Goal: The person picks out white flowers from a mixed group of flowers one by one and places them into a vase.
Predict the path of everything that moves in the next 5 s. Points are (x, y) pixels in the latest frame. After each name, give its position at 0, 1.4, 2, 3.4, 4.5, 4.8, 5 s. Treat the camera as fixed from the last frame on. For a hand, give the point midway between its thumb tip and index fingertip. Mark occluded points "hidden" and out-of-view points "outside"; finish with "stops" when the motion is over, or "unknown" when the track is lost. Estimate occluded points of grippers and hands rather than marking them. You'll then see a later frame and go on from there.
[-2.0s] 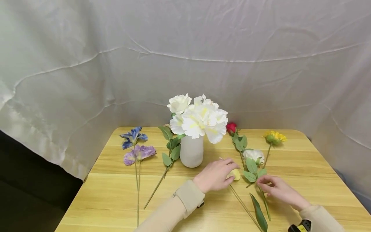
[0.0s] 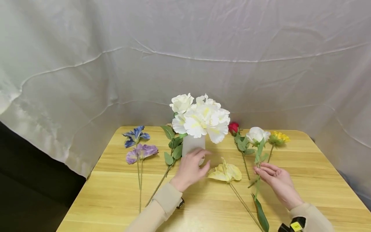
white rose with leafy stem: (258, 146) (252, 119) (256, 115) (267, 104) (243, 111) (241, 113) (239, 112)
white vase with white flowers: (194, 145) (196, 148) (203, 151) (211, 152) stops
left hand: (212, 157) (192, 140) (198, 144) (214, 142) stops
right hand: (259, 165) (245, 142) (244, 138) (240, 118) (227, 124) (224, 126) (222, 126)

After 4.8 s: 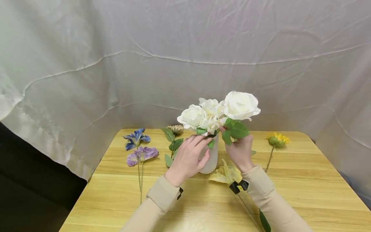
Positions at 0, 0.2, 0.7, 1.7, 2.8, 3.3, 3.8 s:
white rose with leafy stem: (239, 114) (237, 114) (238, 112) (224, 108) (216, 117) (213, 122) (215, 121)
right hand: (223, 128) (220, 128) (223, 127) (221, 127) (217, 133) (216, 128) (217, 127)

